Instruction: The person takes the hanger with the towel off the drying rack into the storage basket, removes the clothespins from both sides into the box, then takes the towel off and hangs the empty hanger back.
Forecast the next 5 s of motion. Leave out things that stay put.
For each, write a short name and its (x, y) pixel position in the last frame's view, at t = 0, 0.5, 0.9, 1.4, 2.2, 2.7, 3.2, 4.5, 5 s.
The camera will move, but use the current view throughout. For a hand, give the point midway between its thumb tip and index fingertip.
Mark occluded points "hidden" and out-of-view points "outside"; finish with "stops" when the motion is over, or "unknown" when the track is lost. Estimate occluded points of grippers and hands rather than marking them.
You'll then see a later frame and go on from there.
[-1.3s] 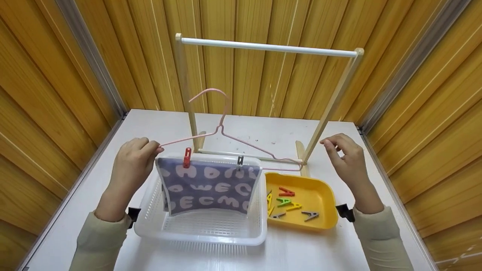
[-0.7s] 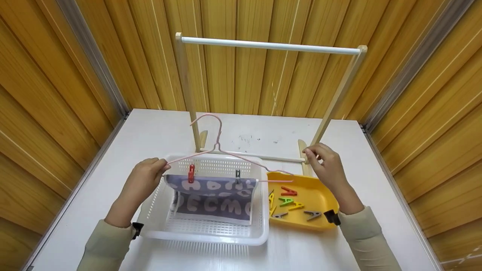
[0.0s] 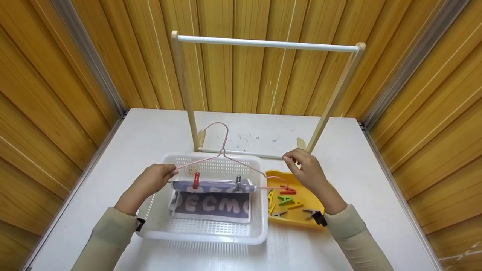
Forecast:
left hand: (177, 177) (178, 178) (180, 178) (184, 170) (195, 172) (200, 178) (200, 181) stops
right hand: (288, 162) (258, 168) (255, 168) (254, 167) (250, 169) (249, 169) (248, 167) (261, 178) (262, 177)

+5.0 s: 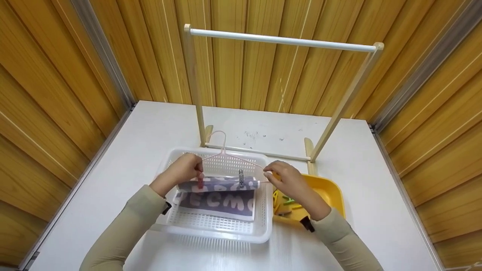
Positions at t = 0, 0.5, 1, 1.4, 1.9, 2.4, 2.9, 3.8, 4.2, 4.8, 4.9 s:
red clothespin: (200, 180) (200, 179) (201, 170) (204, 161) (219, 162) (234, 164) (250, 169) (257, 168) (269, 168) (291, 176) (296, 178)
left hand: (204, 177) (203, 175) (203, 166) (208, 163) (225, 166) (239, 169) (254, 173) (262, 173) (254, 166) (245, 169) (245, 170)
right hand: (268, 176) (268, 177) (269, 175) (270, 173) (267, 170) (264, 169) (259, 171) (261, 173) (272, 171) (297, 181) (302, 182)

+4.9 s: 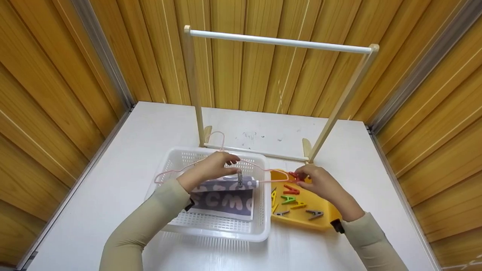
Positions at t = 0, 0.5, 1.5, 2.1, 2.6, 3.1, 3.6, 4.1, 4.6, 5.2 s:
red clothespin: (294, 178) (307, 187) (298, 192) (298, 192) (298, 192) (302, 193) stops
gray clothespin: (240, 179) (240, 179) (240, 179) (241, 180) (240, 179) (241, 180) (239, 169) (246, 161) (255, 161) (263, 161)
left hand: (244, 169) (244, 174) (246, 179) (246, 179) (246, 179) (245, 177) (243, 165) (249, 158) (257, 161) (264, 164)
right hand: (300, 182) (312, 192) (306, 190) unknown

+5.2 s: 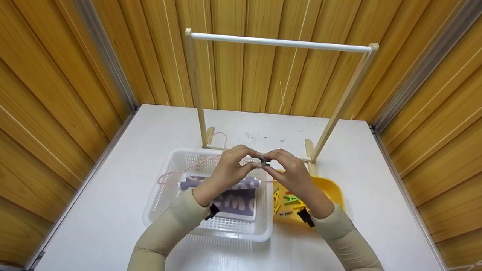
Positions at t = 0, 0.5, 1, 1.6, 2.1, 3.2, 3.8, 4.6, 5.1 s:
gray clothespin: (264, 160) (265, 161) (278, 162) (305, 181) (298, 187) (284, 186) (284, 187) (284, 187) hidden
left hand: (265, 163) (268, 163) (260, 159) (242, 159) (238, 163) (237, 169) (227, 177) (221, 186) (224, 189)
right hand: (268, 165) (270, 164) (285, 167) (310, 186) (304, 191) (290, 189) unknown

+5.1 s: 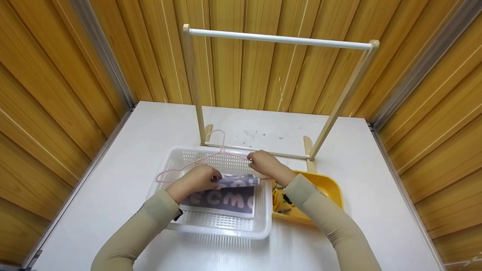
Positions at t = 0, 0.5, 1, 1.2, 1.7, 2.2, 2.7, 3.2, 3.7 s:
pink wire hanger: (222, 150) (223, 151) (222, 147) (222, 144) (229, 141) (240, 137) (241, 140) (244, 142) (247, 145)
purple towel with letters: (218, 194) (218, 194) (219, 196) (219, 196) (220, 194) (230, 189) (228, 181) (227, 174) (224, 166)
left hand: (223, 187) (223, 188) (220, 192) (220, 191) (221, 182) (228, 163) (229, 156) (227, 144) (224, 136)
right hand: (253, 164) (250, 165) (249, 164) (249, 164) (256, 162) (264, 163) (265, 166) (267, 167) (270, 170)

